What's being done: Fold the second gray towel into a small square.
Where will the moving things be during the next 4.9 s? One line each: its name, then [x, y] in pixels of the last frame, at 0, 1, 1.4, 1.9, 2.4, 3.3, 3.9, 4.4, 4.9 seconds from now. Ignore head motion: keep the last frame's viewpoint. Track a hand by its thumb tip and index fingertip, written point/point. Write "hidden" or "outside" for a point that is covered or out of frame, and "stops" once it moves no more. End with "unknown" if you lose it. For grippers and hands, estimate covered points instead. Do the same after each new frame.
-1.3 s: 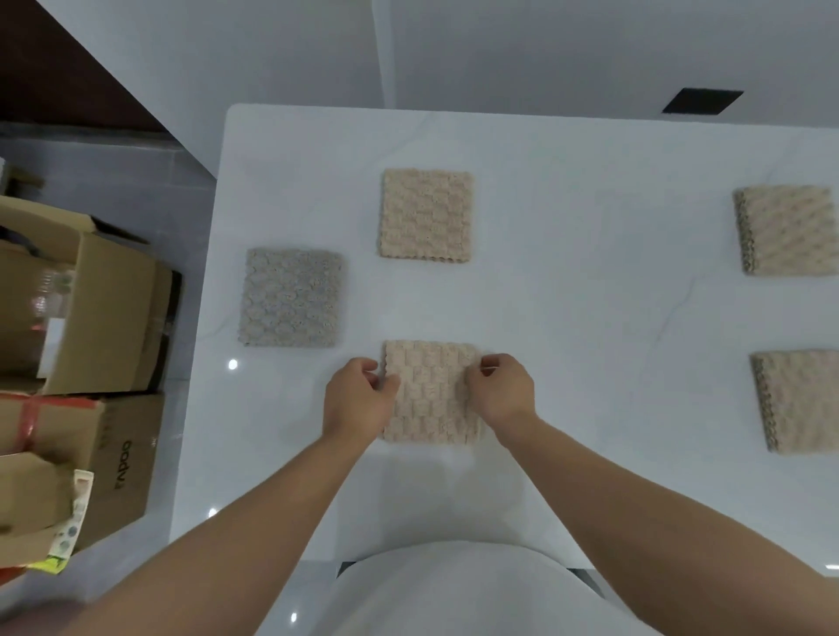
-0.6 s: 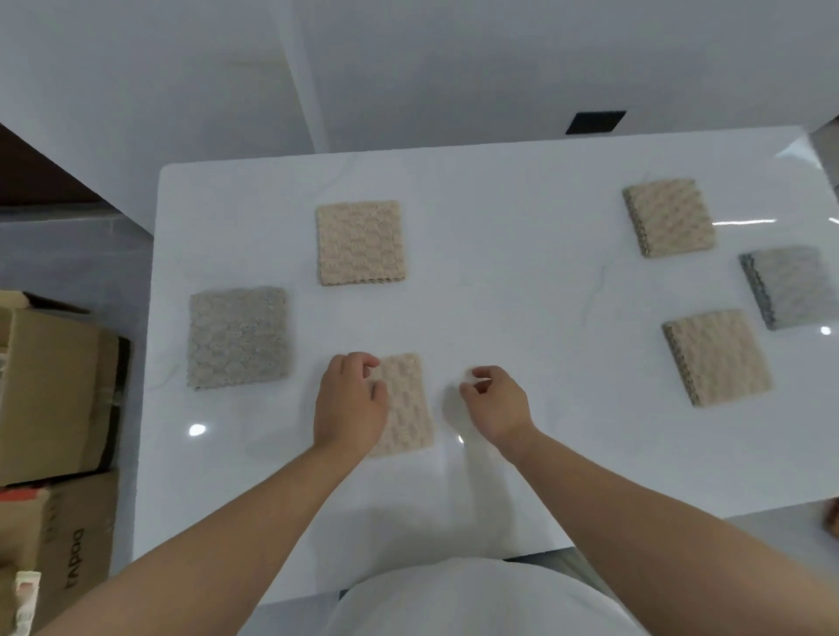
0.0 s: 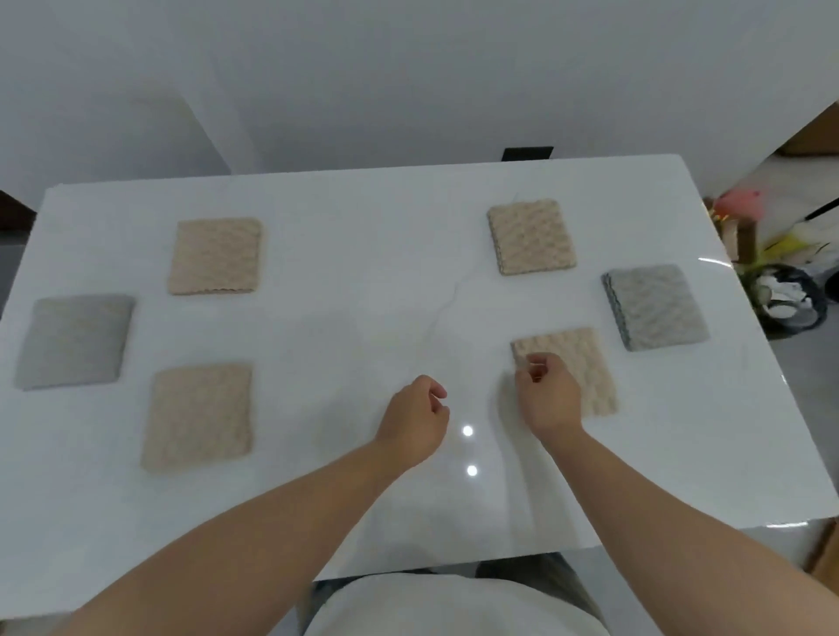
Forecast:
folded beige towel: [531, 236] [531, 236] [531, 236] [531, 236] [537, 232] [548, 231] stops
left hand: [439, 405]/[440, 397] [547, 395]/[535, 361] [548, 400]/[540, 340] [526, 254]/[508, 239] [511, 239]/[504, 208] [542, 260]/[537, 204] [622, 280]/[608, 261] [645, 314]/[634, 284] [662, 329]/[647, 270]
right hand: [525, 370]/[530, 359] [615, 391]/[619, 355] [593, 403]/[590, 334] [596, 269]/[590, 260] [571, 236]/[557, 207] [564, 261]/[555, 200] [673, 254]/[674, 236] [705, 301]/[692, 274] [690, 334]/[682, 271]

